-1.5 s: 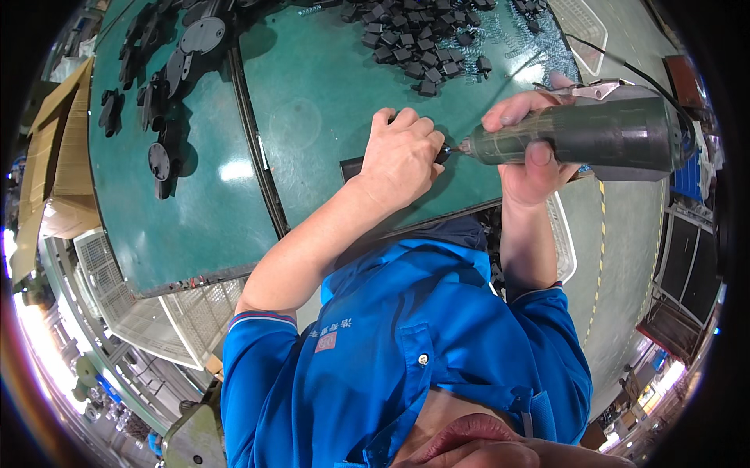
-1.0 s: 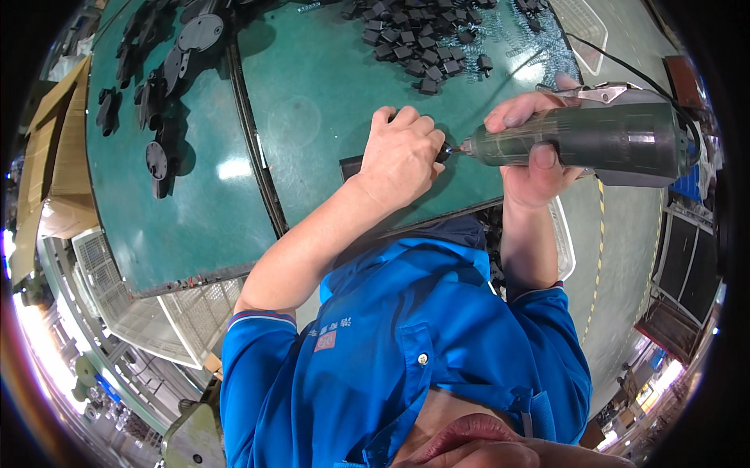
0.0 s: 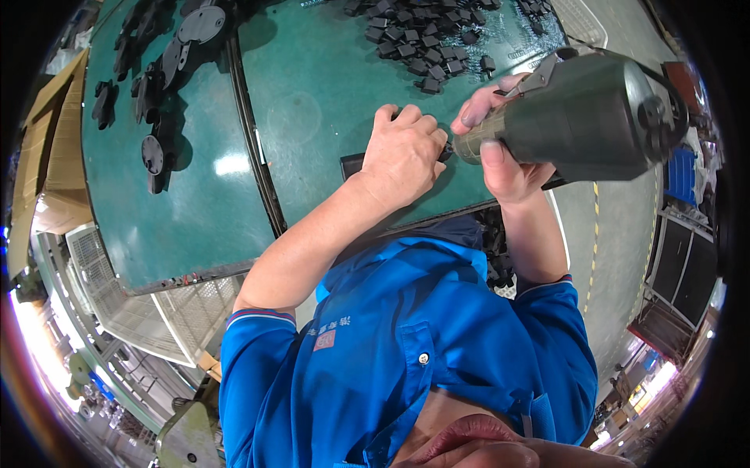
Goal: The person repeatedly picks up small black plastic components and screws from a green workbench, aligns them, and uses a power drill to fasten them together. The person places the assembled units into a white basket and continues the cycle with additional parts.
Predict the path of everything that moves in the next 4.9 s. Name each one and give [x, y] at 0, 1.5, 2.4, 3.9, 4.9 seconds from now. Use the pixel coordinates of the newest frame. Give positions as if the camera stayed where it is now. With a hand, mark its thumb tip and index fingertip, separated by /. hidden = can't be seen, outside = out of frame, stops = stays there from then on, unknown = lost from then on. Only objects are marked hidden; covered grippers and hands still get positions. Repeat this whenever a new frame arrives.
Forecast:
dark green electric screwdriver: [562, 121] [545, 124] [545, 124] [536, 116] [535, 117]
black plastic oval base: [393, 157] [462, 216] hidden hidden hidden
left hand: [437, 166]/[435, 145] [462, 149]/[491, 173] [321, 16]/[321, 2] [518, 149]/[540, 140] [404, 178]/[406, 167]
right hand: [470, 164]/[497, 79] [503, 168]/[492, 128] [575, 150]/[580, 147] [532, 209]/[529, 201] [450, 117]/[453, 105]

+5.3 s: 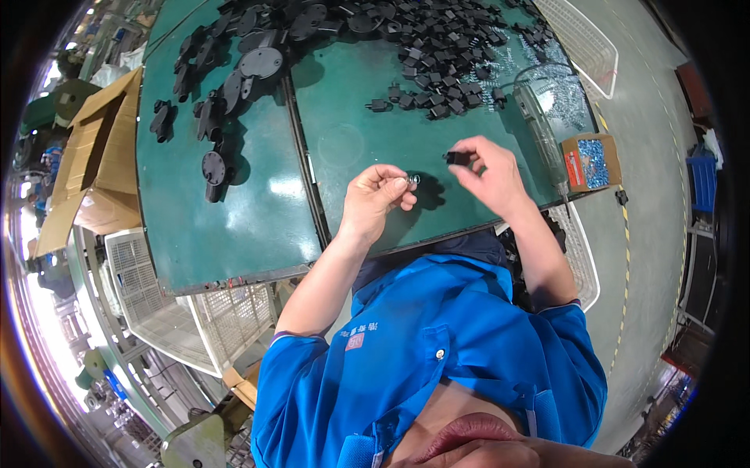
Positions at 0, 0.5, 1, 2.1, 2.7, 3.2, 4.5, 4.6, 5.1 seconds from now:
black plastic oval base: hidden hidden hidden [353, 137] [413, 175] [461, 219] [438, 186] [445, 170] [430, 175]
small black plastic block: [458, 158] [457, 189] [464, 187] [476, 177] [505, 181] [501, 184] [467, 173] stops
small metal coil spring: [412, 180] [443, 187] [451, 186] [462, 181] [491, 181] [485, 173] hidden hidden hidden
left hand: [400, 181]/[403, 176] [442, 185]/[445, 179] [446, 186]/[447, 177] [384, 176]/[353, 155] [435, 185]/[435, 153] [456, 174]/[471, 171] [459, 180]/[462, 159] [457, 179]/[460, 157] [456, 188]/[463, 163]
right hand: [455, 171]/[459, 152] [459, 205]/[461, 174] [462, 203]/[473, 177] [475, 187]/[480, 173] [501, 190]/[507, 175] [491, 191]/[509, 173] [466, 184]/[478, 174] [463, 180]/[475, 173] [523, 124]/[542, 109]

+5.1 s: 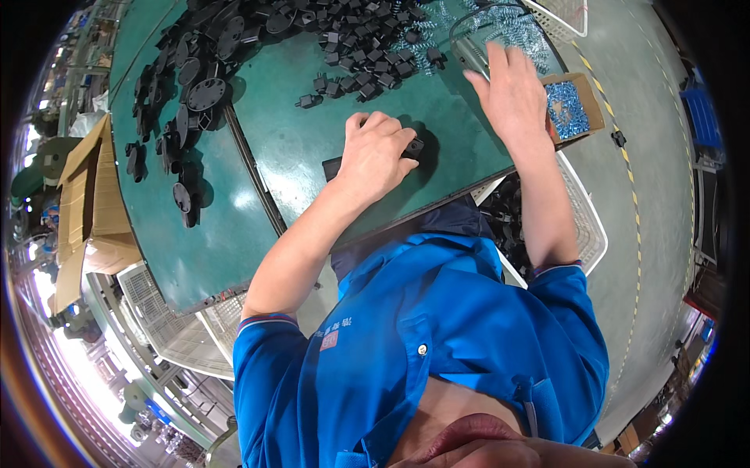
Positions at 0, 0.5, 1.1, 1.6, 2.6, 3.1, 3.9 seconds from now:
dark green electric screwdriver: [492, 80] [525, 63] [503, 96] [501, 98] [502, 33] [496, 87] [496, 87]
black plastic oval base: [377, 158] [379, 156] [379, 160] [379, 159] [399, 151] [531, 237] hidden
left hand: [409, 165]/[410, 137] [409, 163]/[412, 136] [414, 166]/[418, 137] [414, 164]/[416, 139] [422, 160]/[422, 132] [550, 208]/[545, 194] [417, 102]/[424, 90]
right hand: [469, 80]/[487, 59] [497, 84]/[507, 55] [442, 118]/[461, 63] [418, 132]/[438, 74] [484, 67]/[507, 32] [556, 102]/[561, 99] [570, 98]/[571, 103]

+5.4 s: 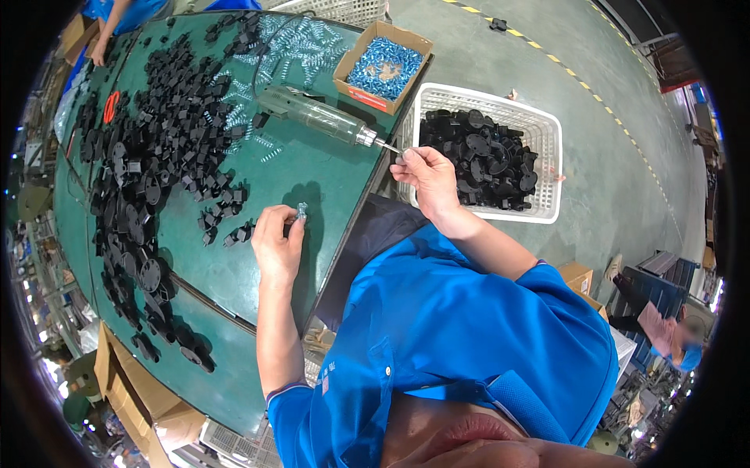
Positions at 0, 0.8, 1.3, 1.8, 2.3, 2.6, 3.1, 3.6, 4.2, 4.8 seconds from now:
small black plastic block: hidden hidden hidden [262, 207] [288, 234] [298, 174] [284, 235] [283, 256] [261, 263] [300, 210]
small metal coil spring: [301, 213] [285, 229] [283, 272] [262, 255] [278, 227] [275, 233] [290, 235] [277, 249] [262, 266] [296, 223]
small metal coil spring: hidden hidden [271, 266] [267, 251] [264, 234] [262, 223] stops
left hand: [299, 219]/[291, 214] [291, 234]/[282, 226] [267, 276]/[265, 271] [258, 264]/[255, 256] [278, 236]/[273, 230] [275, 239]/[270, 232] [285, 242]/[283, 237] [275, 258]/[275, 251] [249, 262]/[259, 248] [190, 196]/[177, 175]
right hand: [407, 152]/[403, 154] [385, 156]/[391, 142] [285, 275]/[285, 264] [273, 214]/[271, 198] [290, 245]/[265, 222] [280, 191]/[269, 185] [275, 242]/[265, 235] [291, 282]/[253, 240] [272, 269]/[253, 257] [304, 220]/[294, 206]

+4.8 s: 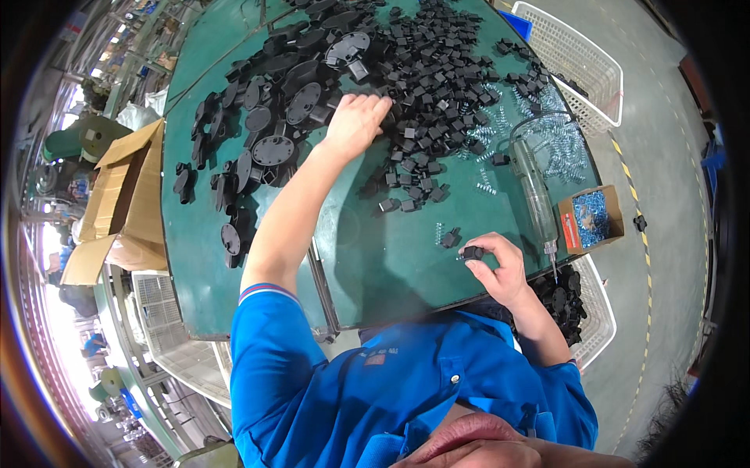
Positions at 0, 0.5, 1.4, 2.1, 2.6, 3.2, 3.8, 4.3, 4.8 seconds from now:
dark green electric screwdriver: [536, 193] [536, 193] [536, 193] [536, 193] [536, 193] [545, 177] [548, 251] [540, 245] [537, 253]
black plastic oval base: [361, 103] [319, 184] [421, 287] [431, 302] [423, 269] [423, 260] stops
small black plastic block: [472, 253] [397, 248] [436, 255] [449, 270] [457, 262] [457, 253] [462, 256] stops
small metal coil spring: [459, 257] [388, 260] hidden hidden hidden hidden hidden hidden hidden
left hand: [375, 133]/[386, 108] [300, 172]/[292, 155] [400, 254]/[423, 240] [428, 283]/[439, 256] [449, 277]/[449, 252] [448, 267]/[453, 243] [452, 270]/[457, 247] stops
right hand: [467, 262]/[471, 246] [393, 258]/[391, 243] [429, 262]/[441, 245] [449, 280]/[454, 261] [465, 269]/[472, 263] [526, 205]/[550, 172] [490, 261]/[517, 219] [473, 264]/[508, 209] [461, 268]/[491, 212]

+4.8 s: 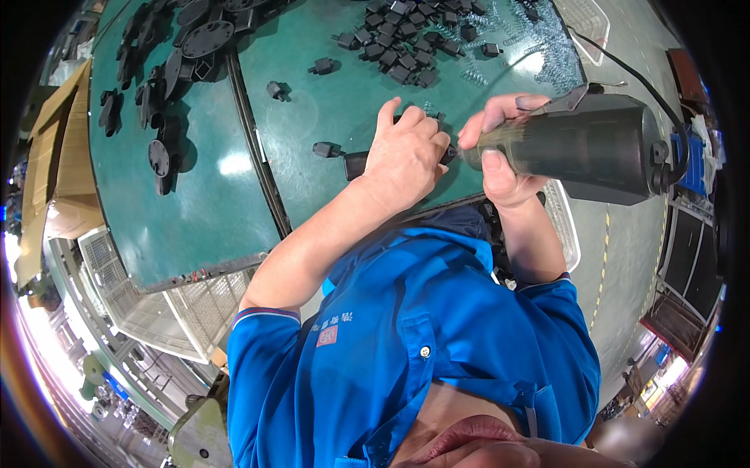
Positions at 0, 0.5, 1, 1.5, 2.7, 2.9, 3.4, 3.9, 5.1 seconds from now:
dark green electric screwdriver: [574, 146] [602, 73] [535, 99] [535, 99] [535, 99] [535, 99] [536, 98] [535, 92] [543, 100]
black plastic oval base: [396, 158] [397, 158] [463, 203] hidden hidden hidden hidden hidden hidden
small black plastic block: [448, 154] [438, 150] [491, 154] hidden hidden hidden hidden hidden hidden
small black plastic block: [437, 127] [437, 127] [437, 127] [437, 127] [437, 127] [437, 127] [437, 127] [437, 127] [395, 159]
small metal coil spring: [425, 113] [425, 113] [425, 113] [425, 113] [354, 84] hidden hidden hidden [374, 170]
left hand: [437, 168]/[439, 146] [436, 166]/[440, 137] [456, 138]/[478, 149] [434, 140]/[432, 127] [360, 88]/[351, 78] [474, 145]/[484, 133] [527, 150]/[530, 142] [533, 159]/[539, 149] [359, 169]/[363, 162]
right hand: [470, 156]/[512, 91] [556, 70]/[570, 53] [504, 165]/[482, 130] [561, 225]/[567, 210] [563, 193]/[558, 184] [532, 194]/[529, 185] [528, 187]/[527, 180] [545, 184]/[551, 178] [396, 176]/[391, 150]

